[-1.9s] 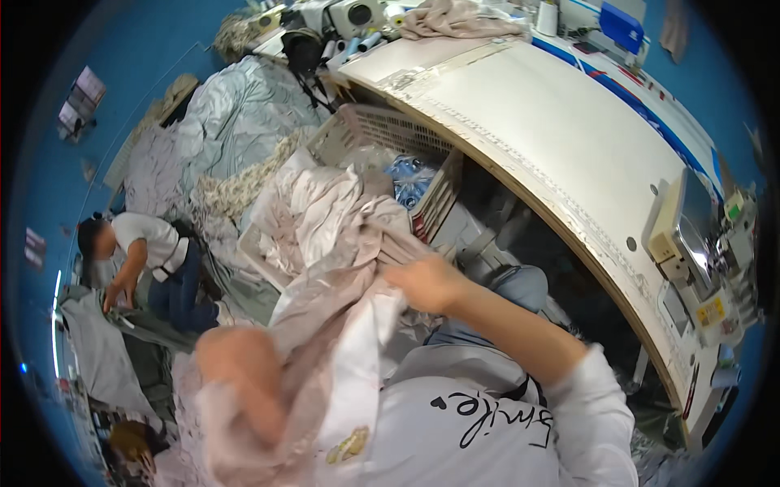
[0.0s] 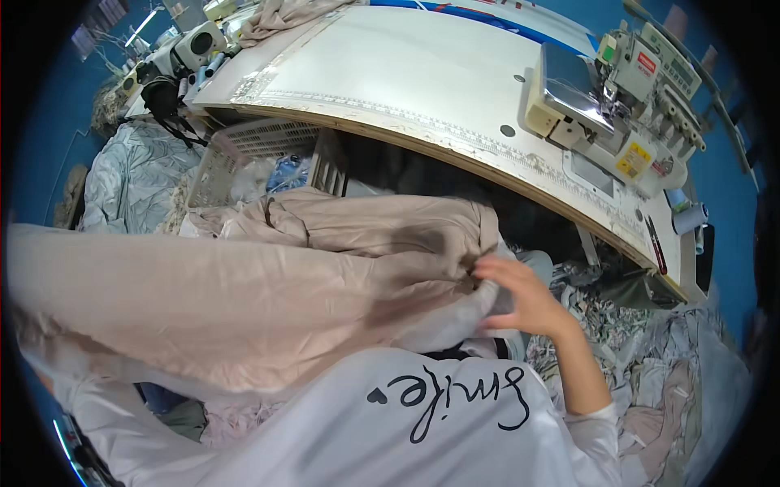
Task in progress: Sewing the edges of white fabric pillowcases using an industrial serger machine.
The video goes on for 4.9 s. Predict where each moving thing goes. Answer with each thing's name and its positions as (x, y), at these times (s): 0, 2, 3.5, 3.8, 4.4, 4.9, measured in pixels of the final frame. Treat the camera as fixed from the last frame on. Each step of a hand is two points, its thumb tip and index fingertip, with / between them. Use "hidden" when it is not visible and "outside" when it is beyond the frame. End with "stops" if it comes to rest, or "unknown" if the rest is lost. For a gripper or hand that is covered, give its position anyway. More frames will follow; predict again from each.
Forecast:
white and beige pillowcase: (280, 298) (438, 181) (560, 231) (648, 113) (470, 111) (504, 113)
right hand: (498, 311)/(497, 274) (624, 394)/(623, 383) (690, 266)/(694, 256) (657, 278)/(657, 272) (609, 194)/(612, 176) (605, 112)/(602, 98)

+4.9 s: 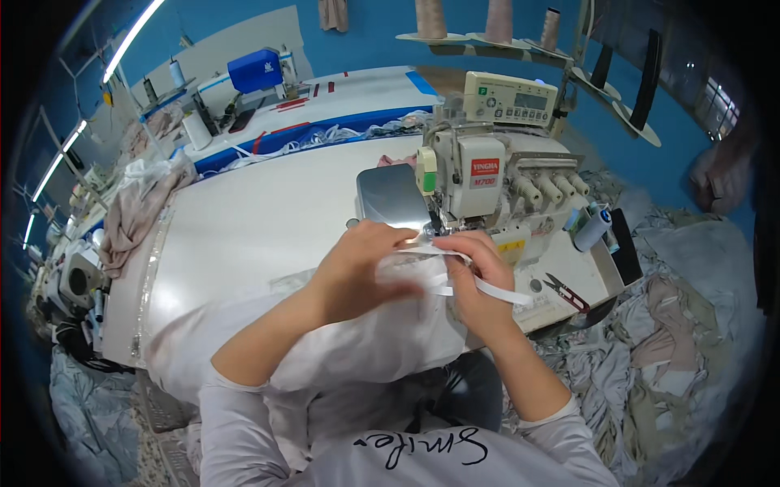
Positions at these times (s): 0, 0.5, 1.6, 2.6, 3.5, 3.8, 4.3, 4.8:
white and beige pillowcase: (347, 341) (384, 330) (411, 330) (425, 341) (427, 332) (414, 347) (419, 343) (420, 342)
left hand: (398, 284)/(409, 249) (405, 261)/(407, 256) (439, 270)/(440, 263) (447, 306)/(464, 283) (425, 295)/(454, 276) (449, 296)/(471, 283) (427, 307)/(443, 290) (423, 305)/(444, 290)
right hand: (451, 258)/(441, 245) (520, 314)/(518, 300) (474, 277)/(480, 258) (503, 285)/(515, 266) (476, 304)/(471, 300) (464, 313)/(466, 300) (459, 315)/(459, 321) (460, 313)/(458, 315)

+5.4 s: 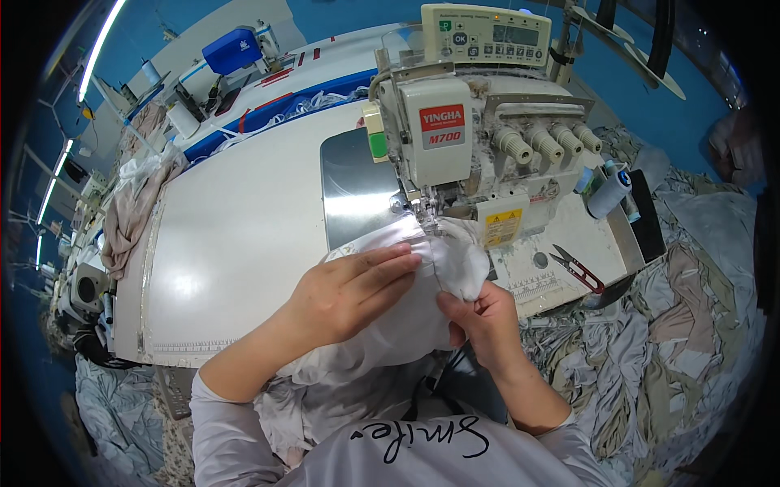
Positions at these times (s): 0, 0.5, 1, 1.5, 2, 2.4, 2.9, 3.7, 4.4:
white and beige pillowcase: (390, 335) (382, 320) (379, 320) (373, 320) (373, 313) (376, 317) (382, 291) (372, 327) (353, 327)
left hand: (386, 290)/(406, 275) (383, 270)/(400, 254) (388, 262)/(401, 244) (377, 244)/(397, 229) (371, 230)/(391, 217) (385, 247)/(399, 215) (414, 320)/(419, 281) (398, 271)/(399, 249) (372, 235)/(391, 225)
right hand: (442, 297)/(443, 304) (444, 288)/(441, 287) (443, 282)/(438, 280) (442, 281)/(441, 279) (442, 281)/(448, 282) (441, 284)/(462, 292) (439, 289)/(448, 293) (403, 319)/(419, 282) (502, 289)/(512, 269)

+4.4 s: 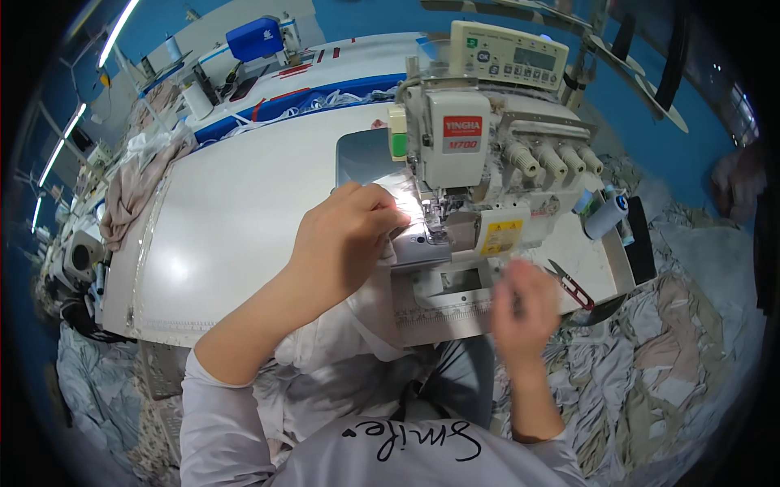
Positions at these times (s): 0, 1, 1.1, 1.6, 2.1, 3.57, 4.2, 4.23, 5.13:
white and beige pillowcase: (353, 317) (335, 312) (337, 311) (339, 309) (349, 322) (338, 361) (250, 394) (237, 385) (315, 310)
red-handled thread snips: (570, 285) (468, 248) (437, 231) (418, 209) (546, 287) (555, 285) stops
left hand: (381, 231)/(400, 223) (362, 231)/(358, 221) (367, 229)/(357, 220) (358, 231)/(361, 208) (375, 252)/(372, 238) (310, 340)/(305, 330) (185, 298)/(169, 289) (173, 267)/(157, 257) (410, 251)/(410, 236)
right hand: (498, 295)/(509, 276) (481, 265)/(491, 237) (454, 252)/(458, 219) (426, 230)/(427, 213) (539, 292)/(551, 279) (352, 342)/(377, 267) (522, 307)/(517, 286) (503, 299)/(495, 282) (441, 269)/(451, 250)

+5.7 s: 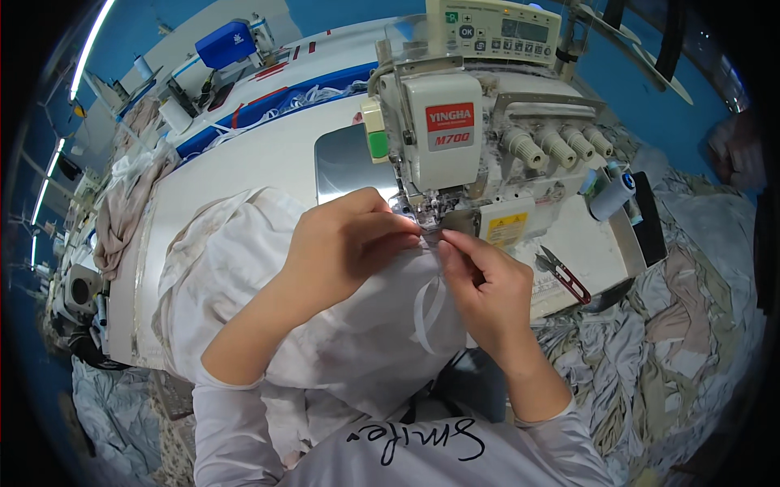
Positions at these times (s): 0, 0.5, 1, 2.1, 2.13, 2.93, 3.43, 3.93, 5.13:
white and beige pillowcase: (335, 329) (301, 298) (301, 301) (295, 301) (295, 301) (291, 301) (346, 336) (356, 317) (359, 285)
left hand: (399, 244)/(409, 230) (445, 339)/(456, 290) (417, 294)/(434, 279) (411, 297)/(426, 281) (412, 296)/(427, 280) (399, 294)/(420, 273) (386, 281)/(417, 254) (393, 252)/(410, 235) (341, 306)/(317, 244)
right hand: (446, 250)/(452, 236) (470, 323)/(471, 296) (557, 305)/(565, 291) (447, 349)/(448, 346) (448, 349)/(448, 345) (452, 345)/(451, 339) (456, 337)/(457, 332) (455, 322)/(454, 317) (557, 249)/(565, 234)

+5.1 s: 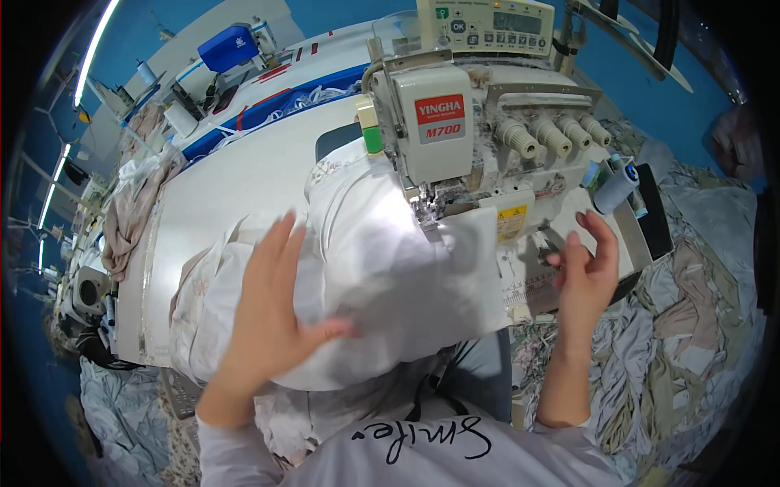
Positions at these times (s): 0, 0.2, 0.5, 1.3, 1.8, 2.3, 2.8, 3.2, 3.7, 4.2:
white and beige pillowcase: (360, 280) (354, 293) (359, 284) (361, 281) (363, 279) (360, 274) (355, 273) (350, 267) (339, 255) (340, 247)
left hand: (343, 301)/(318, 240) (327, 340)/(312, 317) (276, 315)/(272, 316) (278, 316)/(275, 313) (275, 311)/(271, 310) (266, 282)/(264, 280) (268, 264)/(263, 263) (259, 233)/(256, 231) (243, 169)/(241, 166) (270, 130)/(255, 117)
right hand: (559, 242)/(568, 227) (483, 305)/(489, 268) (439, 303)/(443, 275) (441, 309)/(451, 281) (438, 287)/(445, 295) (441, 281)/(451, 290) (441, 283)/(445, 282) (439, 283)/(441, 279) (442, 283)/(442, 278) (444, 282)/(447, 282)

